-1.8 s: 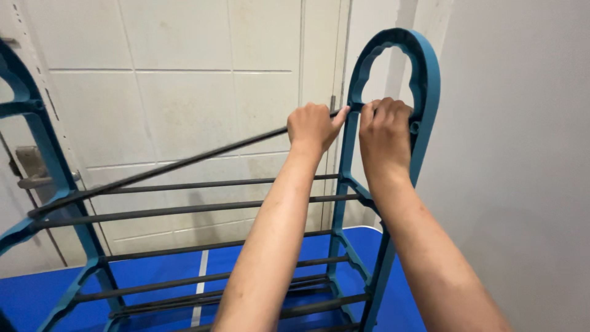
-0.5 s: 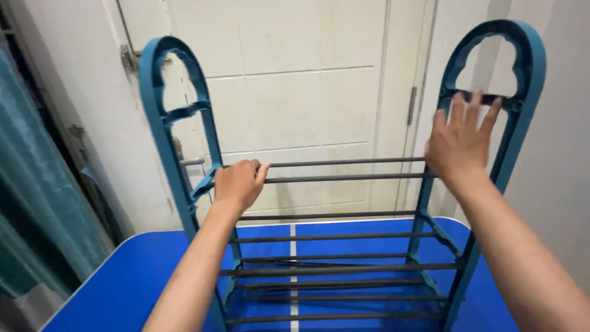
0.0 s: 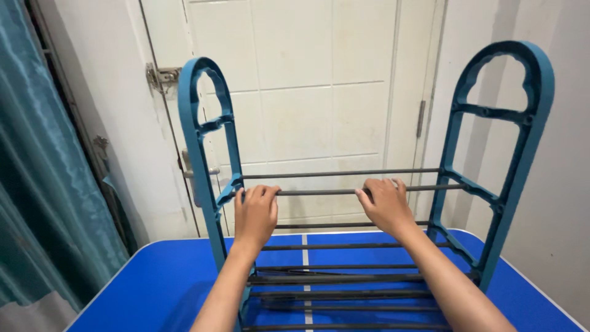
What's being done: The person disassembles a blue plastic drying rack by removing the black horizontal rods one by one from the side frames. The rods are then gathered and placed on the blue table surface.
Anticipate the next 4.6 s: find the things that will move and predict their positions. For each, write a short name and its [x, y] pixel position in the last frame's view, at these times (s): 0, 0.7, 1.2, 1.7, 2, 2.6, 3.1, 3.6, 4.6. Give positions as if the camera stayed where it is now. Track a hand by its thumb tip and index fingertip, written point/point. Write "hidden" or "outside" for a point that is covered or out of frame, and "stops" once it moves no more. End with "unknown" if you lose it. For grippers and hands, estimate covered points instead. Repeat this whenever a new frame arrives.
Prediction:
black rod: [348, 192] [345, 186] [343, 185] [346, 186] [347, 192] [343, 198] stops
left hand: [274, 199]/[278, 188] [216, 201]/[207, 179] [218, 204]/[209, 182] [217, 206]/[208, 184] [216, 207]/[207, 184] [216, 205]/[207, 184] [233, 207]/[225, 180] [395, 216]/[406, 192] [458, 194]/[450, 186]
right hand: [358, 191]/[367, 195] [279, 197]/[275, 186] [232, 197]/[236, 191] [232, 195]/[237, 193] [239, 214]/[246, 217] [297, 224]/[286, 204] [451, 229]/[478, 203] [482, 223]/[488, 222] [482, 225]/[486, 224]

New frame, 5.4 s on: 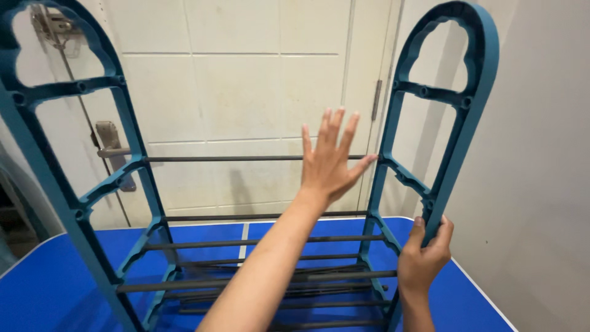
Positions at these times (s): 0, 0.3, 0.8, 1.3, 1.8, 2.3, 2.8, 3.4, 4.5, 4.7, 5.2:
black rod: [263, 158] [263, 158] [268, 163] [262, 166] [264, 169] [267, 170] [271, 172] [269, 180] [273, 172] [275, 175] [277, 194]
left hand: [375, 158]/[354, 115] [310, 154]/[294, 121] [268, 168]/[260, 164] [266, 172]/[257, 167] [266, 174]/[257, 169] [266, 174]/[257, 169] [265, 176]/[257, 172] [263, 185]/[256, 177] [124, 195]/[113, 184] stops
right hand: [420, 219]/[426, 218] [421, 220]/[428, 217] [423, 224]/[441, 214] [357, 183]/[350, 163] [370, 158]/[370, 156] [378, 156]/[378, 156] [374, 162]/[377, 163] [324, 192]/[321, 190] [169, 176]/[167, 162] [147, 174]/[148, 161] [143, 172]/[158, 168]

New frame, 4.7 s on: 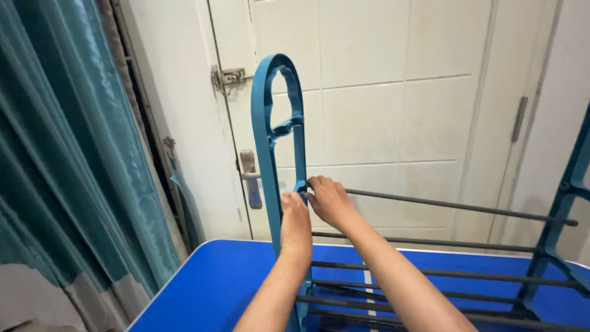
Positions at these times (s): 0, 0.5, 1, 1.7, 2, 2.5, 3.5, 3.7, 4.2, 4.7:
black rod: [438, 203] [441, 223] [444, 269] hidden hidden hidden hidden hidden hidden hidden
black rod: [424, 242] [424, 242] [424, 242] [424, 242] [424, 242] [424, 242] [405, 246] [400, 245] [395, 248] [390, 248]
blue plastic rack side frame: [288, 198] [288, 202] [290, 201] [299, 202] stops
blue plastic rack side frame: [573, 194] [573, 194] [573, 194] [573, 194] [573, 194] outside outside outside outside outside
left hand: [292, 214]/[285, 204] [291, 215]/[283, 205] [293, 212]/[284, 203] [324, 222]/[320, 205] [346, 260]/[338, 254] [357, 255]/[349, 250] [508, 254]/[517, 249] [502, 253]/[511, 251] [501, 258]/[507, 252] [536, 255]/[526, 251]
right hand: [308, 196]/[309, 184] [308, 194]/[317, 191] [334, 215]/[330, 204] [479, 272]/[468, 261] [546, 290]/[540, 276] [561, 288]/[562, 290] [570, 296]/[578, 290] [570, 300]/[578, 291] [569, 297]/[579, 290] [565, 302]/[580, 286]

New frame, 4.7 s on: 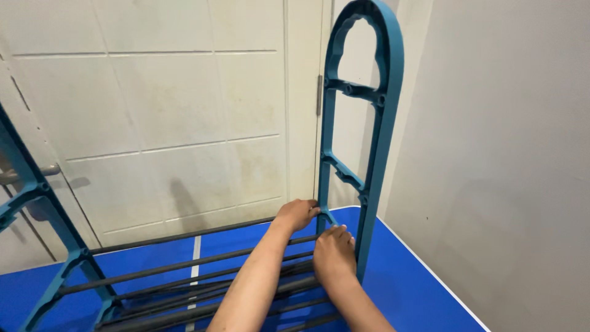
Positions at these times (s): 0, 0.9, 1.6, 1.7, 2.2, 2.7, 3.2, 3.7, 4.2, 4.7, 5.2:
black rod: [207, 231] [242, 245] [242, 245] [242, 245] [242, 245] [242, 245] [242, 245] [252, 242] [240, 253] [225, 313] [205, 320]
black rod: [198, 312] [198, 312] [198, 312] [198, 312] [198, 312] [198, 312] [198, 312] [198, 312] [198, 312] [198, 312] [171, 309]
blue plastic rack side frame: [23, 203] [23, 203] [23, 203] [23, 203] [23, 203] [36, 203] [43, 202] [49, 200] [41, 203] stops
blue plastic rack side frame: [346, 175] [350, 176] [345, 179] [315, 171] stops
left hand: [319, 210]/[316, 208] [273, 222]/[273, 217] [180, 277]/[179, 269] [175, 290]/[172, 281] [23, 322]/[12, 307] [28, 310]/[54, 295] [44, 309]/[63, 293] [48, 308]/[65, 293] [42, 310]/[61, 294] [38, 314]/[61, 296] [40, 316]/[61, 300]
right hand: [329, 244]/[338, 228] [332, 241]/[337, 235] [332, 234]/[332, 228] [330, 231]/[326, 224] [244, 266]/[237, 263] [194, 276]/[188, 276] outside [265, 246]/[268, 232] [273, 257]/[267, 251] [242, 310]/[231, 306] outside/[51, 322]

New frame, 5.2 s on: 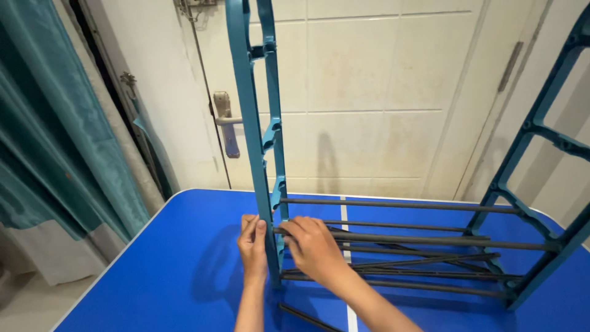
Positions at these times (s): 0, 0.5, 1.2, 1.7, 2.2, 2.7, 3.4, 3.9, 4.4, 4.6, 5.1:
black rod: [398, 204] [398, 204] [398, 204] [400, 214] [410, 212] [419, 213] [398, 251] hidden hidden hidden hidden
black rod: [413, 240] [409, 240] [409, 253] [408, 244] [408, 244] [408, 244] [408, 244] [408, 244] [401, 244] [399, 244] [390, 245]
blue plastic rack side frame: [268, 136] [268, 137] [269, 136] [276, 135] [274, 135] [270, 136] [271, 134] [266, 137] [279, 131] stops
blue plastic rack side frame: [558, 140] [558, 140] [558, 140] [558, 140] [558, 140] [558, 140] [558, 140] [558, 140] [571, 144] stops
left hand: [263, 219]/[271, 213] [262, 221]/[270, 215] [262, 221]/[270, 215] [267, 222]/[272, 217] [266, 222]/[270, 217] [265, 222]/[271, 218] [265, 222]/[269, 217] [259, 221]/[253, 216] [433, 246]/[440, 229] [500, 258]/[509, 241] [551, 253]/[539, 245]
right hand: [286, 240]/[281, 225] [272, 236]/[277, 229] [290, 258]/[285, 238] [291, 210]/[288, 195] [284, 201]/[286, 195] [281, 202]/[289, 199] [314, 209]/[311, 202] [475, 241]/[473, 221] [550, 261]/[547, 248] [547, 262]/[539, 251] [549, 263]/[539, 253]

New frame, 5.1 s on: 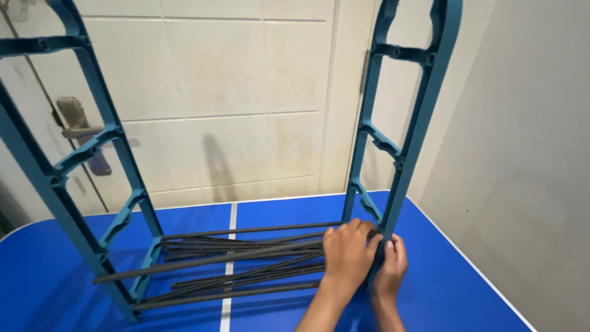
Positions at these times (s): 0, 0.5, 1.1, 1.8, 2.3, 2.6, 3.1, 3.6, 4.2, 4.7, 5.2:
left hand: [379, 236]/[372, 230] [380, 236]/[362, 239] [380, 235]/[357, 241] [367, 242]/[361, 235] [368, 242]/[358, 236] [370, 241]/[360, 237] [366, 240]/[359, 238] [373, 239]/[366, 234] [390, 234]/[371, 236] [373, 241]/[367, 236] [359, 241]/[351, 234]
right hand: [388, 242]/[382, 234] [387, 241]/[387, 233] [388, 241]/[385, 232] [385, 238]/[388, 232] [383, 237]/[382, 236] [383, 236]/[381, 238] [384, 237]/[385, 230] [393, 244]/[390, 231] [394, 246]/[393, 241] [399, 238]/[390, 234] [392, 234]/[381, 236]

